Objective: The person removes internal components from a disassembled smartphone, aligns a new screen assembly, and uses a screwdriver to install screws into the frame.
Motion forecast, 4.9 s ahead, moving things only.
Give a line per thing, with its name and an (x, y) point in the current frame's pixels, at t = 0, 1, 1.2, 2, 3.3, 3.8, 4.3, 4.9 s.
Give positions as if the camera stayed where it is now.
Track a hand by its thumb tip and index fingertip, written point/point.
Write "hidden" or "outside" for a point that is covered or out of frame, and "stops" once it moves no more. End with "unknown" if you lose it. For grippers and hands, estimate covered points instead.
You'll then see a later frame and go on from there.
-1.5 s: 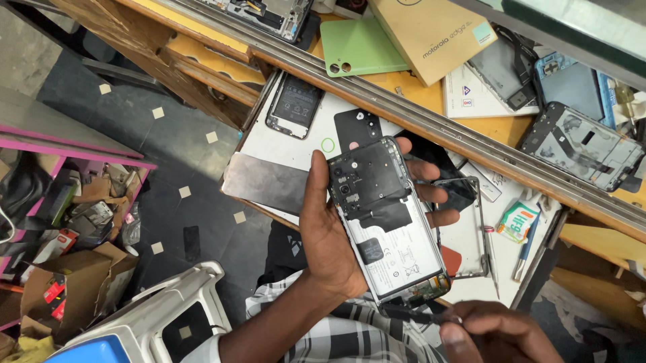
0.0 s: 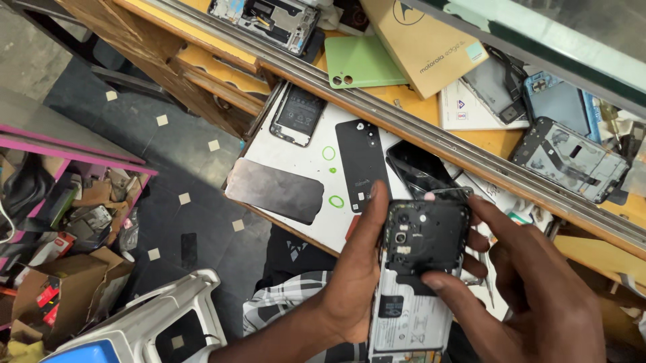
opened smartphone with white battery: (419, 280) (426, 292) (427, 294) (429, 295) (428, 308) (431, 305) (432, 312) (435, 318)
black motherboard cover plate: (426, 240) (431, 253) (433, 256) (435, 271) (458, 345) (464, 346) (461, 290) (452, 284)
left hand: (371, 182)/(457, 219) (370, 209)/(470, 228) (370, 218)/(469, 229) (378, 225)/(475, 241) (381, 224)/(473, 258) (390, 215)/(474, 254) (400, 221)/(478, 252) (399, 225)/(486, 256)
right hand: (444, 292)/(486, 218) (439, 273)/(480, 237) (440, 273)/(482, 247) (463, 280)/(479, 267) (521, 361)/(510, 350) (519, 357)/outside (512, 293)/(520, 286) (495, 268)/(508, 261)

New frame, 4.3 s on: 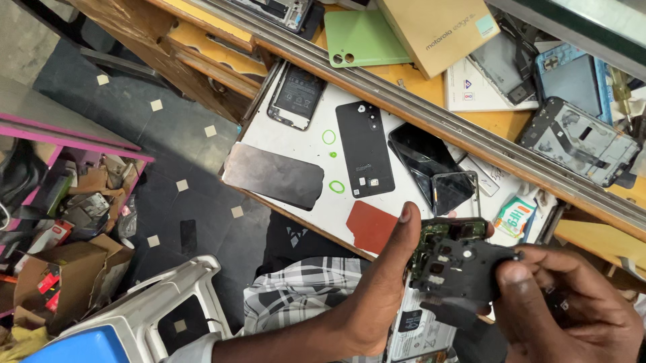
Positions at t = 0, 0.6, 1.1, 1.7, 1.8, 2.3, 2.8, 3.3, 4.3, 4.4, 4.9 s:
opened smartphone with white battery: (436, 297) (439, 303) (442, 303) (448, 307) (449, 309) (460, 320) (465, 326) (475, 333) (432, 283) (429, 277) (408, 202)
black motherboard cover plate: (464, 274) (457, 268) (460, 269) (459, 266) (460, 267) (467, 278) (464, 284) (469, 301) (443, 237) (437, 227) (403, 150)
small black speaker module: (556, 300) hidden hidden hidden hidden hidden hidden hidden (520, 306) (523, 307) (507, 293)
left hand: (404, 206)/(484, 235) (402, 210)/(492, 240) (410, 208)/(493, 241) (470, 256)/(484, 283) (469, 259)/(484, 283) (488, 275)/(499, 246) (497, 295)/(503, 244) (517, 323)/(503, 226) (432, 211)/(461, 189) (428, 198)/(453, 174) (399, 132)/(401, 95)
right hand: (516, 277)/(525, 269) (501, 252)/(514, 245) (508, 255)/(515, 252) (501, 263)/(524, 254) (495, 260)/(535, 257) (504, 275)/(507, 260) (509, 283)/(516, 282) (518, 295)/(530, 297) (550, 275)/(535, 252) (555, 285)/(528, 252) (527, 303)/(525, 262)

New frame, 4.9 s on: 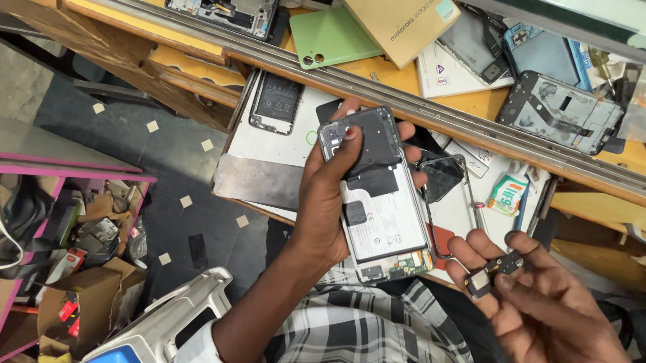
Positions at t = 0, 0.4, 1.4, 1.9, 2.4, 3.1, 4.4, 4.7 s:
opened smartphone with white battery: (376, 197) (389, 199) (390, 200) (391, 201) (395, 205) (400, 209) (328, 224) (354, 223)
black motherboard cover plate: (365, 147) (379, 147) (377, 148) (376, 150) (376, 152) (377, 157) (315, 182) (342, 183)
small black speaker module: (494, 274) (484, 280) (425, 271) (417, 271) (425, 284) (430, 285) (348, 275) (370, 277)
hollow blue phone frame: (451, 206) (451, 206) (451, 206) (451, 206) (451, 206) (451, 206) (440, 201) (435, 230)
left hand: (353, 131)/(360, 94) (374, 130)/(362, 96) (375, 136)/(357, 96) (374, 133)/(363, 98) (365, 139)/(366, 101) (374, 150)/(370, 100) (307, 173)/(341, 165) (317, 167)/(370, 160)
right hand: (514, 283)/(508, 241) (500, 266)/(489, 271) (430, 262)/(438, 246) (424, 269)/(468, 232) (436, 275)/(426, 253) (432, 282)/(433, 243) (422, 219)/(473, 188) (405, 249)/(458, 199)

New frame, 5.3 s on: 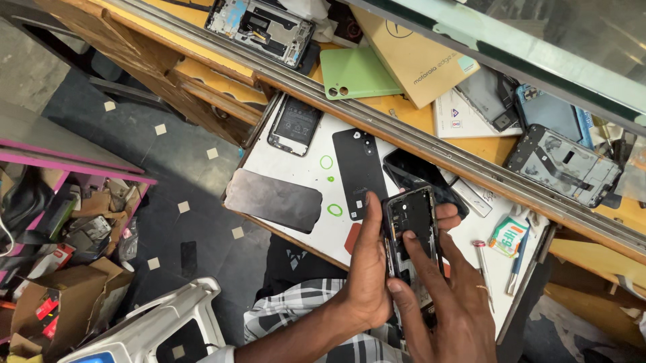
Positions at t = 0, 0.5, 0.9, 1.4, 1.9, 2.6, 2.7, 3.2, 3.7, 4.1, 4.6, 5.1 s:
opened smartphone with white battery: (416, 254) (422, 253) (428, 253) (434, 255) (441, 259) (446, 260) (448, 258) (459, 261) (458, 262) (523, 289) (529, 283) (527, 295)
black motherboard cover plate: (411, 220) (420, 216) (426, 215) (431, 216) (441, 216) (448, 224) (449, 223) (457, 222) (453, 217) hidden hidden hidden
hollow blue phone frame: (418, 256) (422, 255) (427, 255) (433, 256) (441, 259) (446, 261) (448, 259) (459, 262) (458, 262) (533, 285) (547, 277) (542, 286)
left hand: (363, 195)/(444, 207) (375, 191)/(451, 210) (379, 191)/(455, 206) (393, 189)/(448, 199) (413, 198)/(458, 209) (427, 195)/(462, 202) (425, 193)/(467, 205) (421, 198)/(471, 203) (420, 188)/(450, 168) (483, 236)/(467, 169) (485, 241)/(466, 181) (497, 276)/(480, 229)
right hand: (394, 284)/(411, 241) (404, 288)/(429, 240) (406, 292)/(416, 258) (416, 290)/(416, 257) (431, 299)/(439, 263) (435, 289)/(434, 275) (432, 293)/(431, 277) (436, 306)/(441, 286) (442, 315)/(435, 285) (522, 325)/(540, 295) (544, 326)/(569, 288) (549, 329)/(552, 294)

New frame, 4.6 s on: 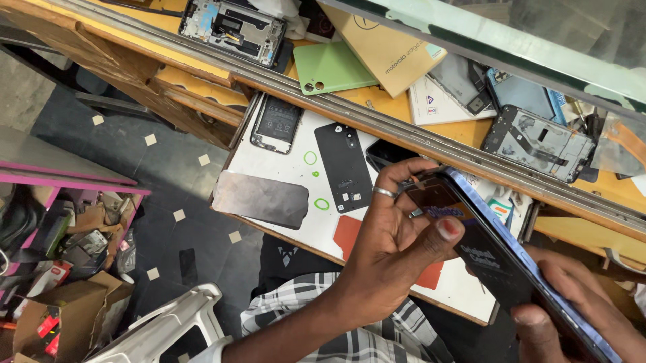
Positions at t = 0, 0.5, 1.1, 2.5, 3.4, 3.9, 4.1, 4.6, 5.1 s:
opened smartphone with white battery: (500, 262) (499, 274) (504, 296) (461, 283) (493, 311) (495, 309) (489, 295) (463, 294) (452, 279)
hollow blue phone frame: (513, 255) (510, 264) (504, 286) (463, 273) (496, 301) (499, 299) (493, 287) (470, 288) (459, 270)
left hand: (448, 225)/(433, 168) (461, 257)/(446, 214) (443, 278)/(443, 245) (490, 305)/(500, 249) (473, 309)/(465, 260) (446, 291)/(433, 240) (431, 273)/(411, 215) (404, 264)/(384, 203) (396, 246)/(378, 186)
right hand: (520, 303)/(541, 264) (526, 306)/(529, 272) (545, 326)/(528, 292) (522, 324)/(518, 279) (521, 344)/(517, 312) (531, 320)/(552, 277) (542, 329)/(558, 282) (532, 341)/(528, 295) (535, 357)/(549, 308)

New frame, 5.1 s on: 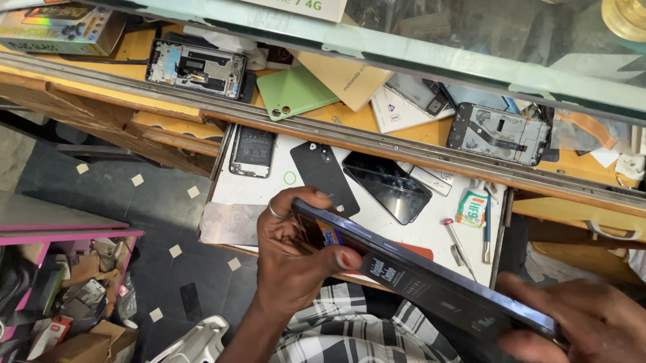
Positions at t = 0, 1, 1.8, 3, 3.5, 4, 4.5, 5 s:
opened smartphone with white battery: (419, 278) (400, 244) (391, 248) (408, 259) (431, 280) (432, 262) (434, 283) (457, 344)
hollow blue phone frame: (424, 268) (402, 240) (394, 244) (410, 254) (431, 280) (432, 262) (434, 280) (460, 341)
left hand: (349, 257)/(328, 203) (343, 220)/(328, 181) (340, 223)/(335, 186) (356, 236)/(348, 206) (363, 261)/(340, 191) (325, 214)/(353, 196) (393, 283)/(388, 260) (454, 348)/(439, 321)
right hand: (515, 340)/(521, 290) (455, 297)/(473, 314) (451, 314)/(477, 280) (464, 244)/(470, 222) (464, 300)/(455, 280) (483, 315)/(473, 301) (471, 311)/(459, 285) (478, 328)/(494, 321)

